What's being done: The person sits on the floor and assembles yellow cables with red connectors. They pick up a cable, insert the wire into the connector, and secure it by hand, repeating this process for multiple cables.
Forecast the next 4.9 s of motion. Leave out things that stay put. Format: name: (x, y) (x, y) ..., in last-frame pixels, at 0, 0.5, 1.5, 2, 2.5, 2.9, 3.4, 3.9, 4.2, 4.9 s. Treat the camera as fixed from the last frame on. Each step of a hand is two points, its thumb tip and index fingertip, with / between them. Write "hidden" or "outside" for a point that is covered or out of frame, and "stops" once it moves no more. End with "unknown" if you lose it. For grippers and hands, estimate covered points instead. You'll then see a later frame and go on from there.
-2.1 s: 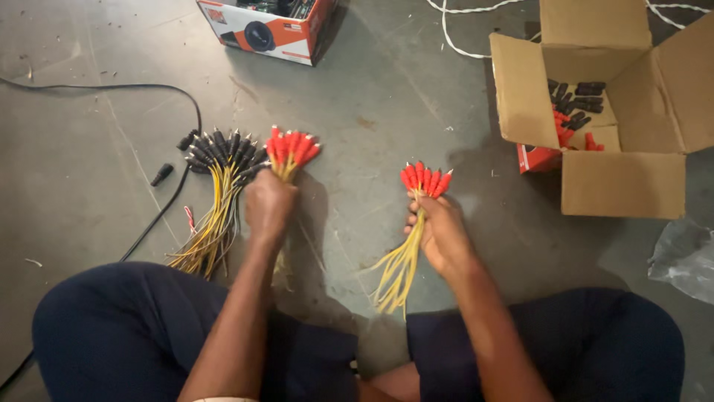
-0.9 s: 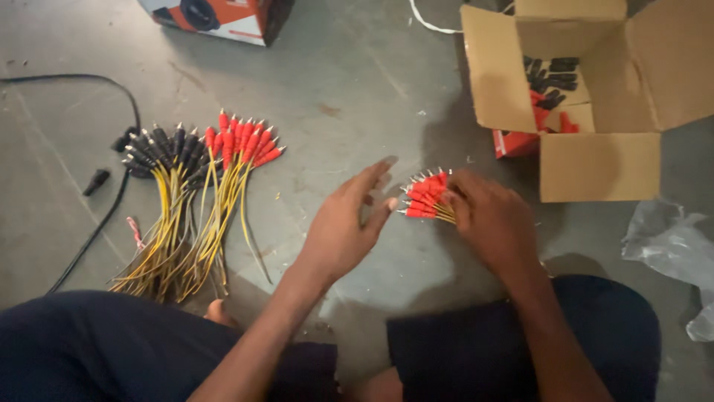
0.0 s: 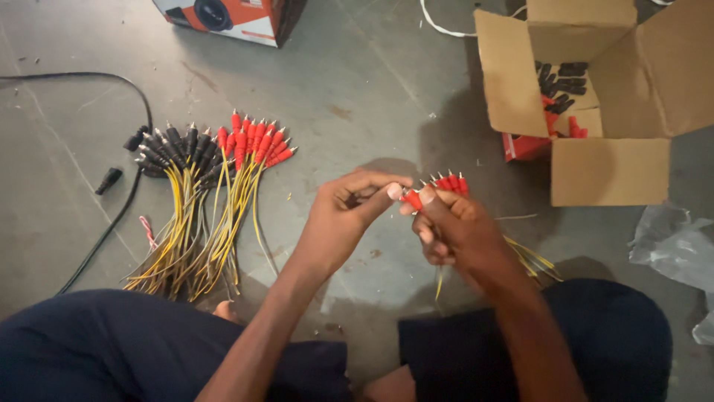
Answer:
yellow cable with red connector: (413, 201) (408, 207) (408, 197) (412, 201) (408, 195) (414, 200) (410, 199) (406, 196) (397, 203) (369, 203)
left hand: (398, 188)/(410, 182) (397, 195)/(414, 190) (389, 180)/(388, 199) (390, 180)/(391, 195) (392, 182)/(400, 181) (394, 185)/(402, 178) (395, 187)/(406, 180) (391, 183)/(403, 178) (387, 188)/(401, 189) (352, 175)/(364, 176)
right hand: (426, 196)/(409, 214) (421, 197)/(403, 222) (404, 204)/(409, 186) (403, 202)/(411, 188) (405, 201)/(411, 191) (405, 205)/(412, 195) (419, 189)/(402, 210) (409, 203)/(406, 197) (410, 193)/(399, 219) (399, 195)/(404, 208)

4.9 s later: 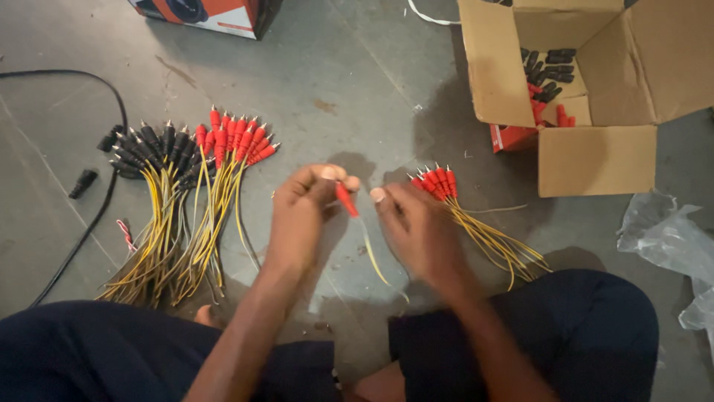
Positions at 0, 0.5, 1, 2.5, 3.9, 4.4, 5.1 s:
yellow cable with red connector: (348, 203) (330, 200) (337, 192) (347, 200) hidden hidden hidden
yellow cable with red connector: hidden (403, 197) (382, 194) (395, 219) (377, 197) (386, 208) (382, 196)
left hand: (330, 174)/(342, 175) (356, 184)/(354, 200) (366, 186)/(377, 182) (376, 193)/(391, 192) (366, 183)/(355, 183) (361, 204)/(361, 194) (363, 170)/(355, 204)
right hand: (380, 195)/(386, 208) (403, 198)/(406, 187) (392, 198)/(379, 204) (411, 205)/(386, 238) (388, 181)/(376, 212) (396, 184)/(402, 231) (368, 211)/(377, 191)

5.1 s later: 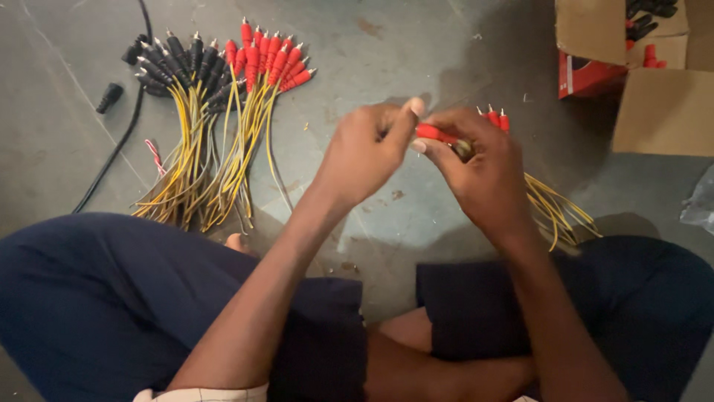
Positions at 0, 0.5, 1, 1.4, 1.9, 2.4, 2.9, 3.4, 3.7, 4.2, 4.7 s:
yellow cable with red connector: hidden hidden (381, 139) (376, 132) (370, 124) (376, 128) (374, 132) (373, 133) (373, 132) (377, 133) hidden
yellow cable with red connector: (433, 134) (427, 140) (426, 150) (427, 147) (425, 137) (419, 139) (420, 136) (423, 140) (421, 137) (430, 136) (420, 137)
left hand: (419, 104)/(403, 142) (417, 105)/(397, 147) (414, 118)/(395, 143) (411, 107)/(392, 152) (397, 109)/(395, 118) (408, 123)/(412, 124) (409, 131)/(415, 117) (415, 130)/(421, 119) (412, 131)/(420, 119) (413, 128)/(418, 128) (410, 122)/(418, 120)
right hand: (417, 148)/(427, 129) (413, 151)/(430, 139) (416, 155)/(424, 140) (414, 152)/(432, 150) (418, 143)/(419, 132) (429, 140)/(420, 157) (427, 143)/(422, 146) (432, 141)/(421, 160) (431, 144)/(425, 153) (431, 142)/(426, 134) (424, 147)/(426, 164)

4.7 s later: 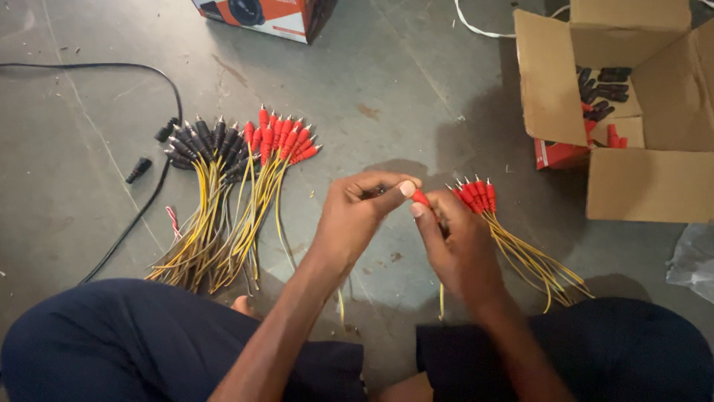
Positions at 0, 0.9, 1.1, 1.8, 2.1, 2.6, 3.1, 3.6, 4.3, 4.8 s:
yellow cable with red connector: (421, 199) (362, 208) (355, 182) (387, 201) (388, 203) (391, 205) (386, 200) (373, 194) (374, 192) (359, 178)
yellow cable with red connector: hidden hidden (446, 216) (431, 206) (434, 217) (422, 205) (429, 202) (418, 205) (431, 202) (430, 196)
left hand: (410, 185)/(418, 183) (355, 159)/(371, 184) (384, 163)/(378, 181) (420, 193)/(423, 194) (414, 210)/(415, 199) (413, 189)/(401, 204) (417, 180)/(406, 201) (410, 179)/(395, 214) (402, 174)/(391, 214) (391, 159)/(389, 179)
right hand: (425, 209)/(428, 223) (427, 215)/(430, 208) (452, 227)/(454, 212) (439, 201)/(425, 223) (445, 203)/(433, 233) (424, 209)/(420, 199) (423, 211)/(424, 198) (417, 212)/(422, 197) (421, 210)/(425, 195) (433, 204)/(428, 202)

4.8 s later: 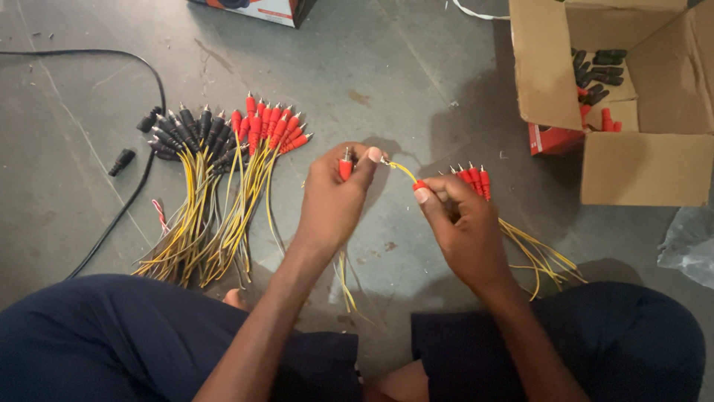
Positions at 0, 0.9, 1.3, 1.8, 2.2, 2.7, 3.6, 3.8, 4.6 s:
yellow cable with red connector: (346, 170) (372, 187) (370, 186) (362, 181) (362, 183) (366, 185) (373, 191) (370, 188) (381, 195)
yellow cable with red connector: (419, 186) (414, 192) (416, 188) (416, 187) (414, 187) (413, 186) (417, 197) (408, 188) (397, 185)
left hand: (378, 150)/(377, 170) (404, 180)/(406, 183) (408, 173)/(415, 175) (402, 170)/(398, 187) (400, 169)/(398, 183) (400, 165)/(399, 180) (408, 168)/(400, 188) (400, 168)/(393, 189) (369, 167)/(393, 158)
right hand: (422, 195)/(418, 193) (414, 200)/(412, 195) (425, 192)/(417, 206) (421, 194)/(423, 198) (414, 200)/(416, 203) (411, 195)/(413, 199) (424, 181)/(427, 225) (415, 186)/(410, 209) (401, 202)/(404, 184)

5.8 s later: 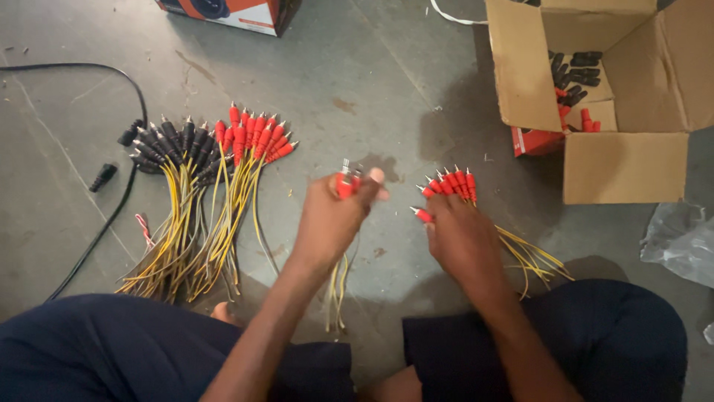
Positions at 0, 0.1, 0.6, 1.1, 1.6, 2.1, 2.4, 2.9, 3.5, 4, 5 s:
yellow cable with red connector: (346, 188) (362, 198) (382, 215) (371, 204) (367, 200) (365, 198) (371, 202) (355, 190) (363, 194) (370, 200) (372, 203)
yellow cable with red connector: (425, 216) (414, 207) (419, 207) (406, 200) (407, 198) (415, 197) (406, 197) (413, 198) (406, 197) stops
left hand: (379, 177)/(379, 201) (388, 186)/(379, 189) (405, 206)/(393, 201) (396, 184)/(386, 211) (394, 179)/(380, 208) (395, 170)/(376, 198) (400, 178)/(380, 192) (382, 163)/(370, 187) (389, 175)/(374, 189) (398, 178)/(387, 192) (401, 178)/(389, 186)
right hand: (427, 223)/(433, 208) (417, 217)/(420, 203) (432, 195)/(418, 224) (416, 199)/(419, 202) (417, 201)/(411, 206) (407, 209)/(421, 193) (414, 201)/(410, 212) (409, 208)/(408, 194) (410, 208)/(403, 196) (413, 206)/(414, 211) (419, 197)/(407, 223)

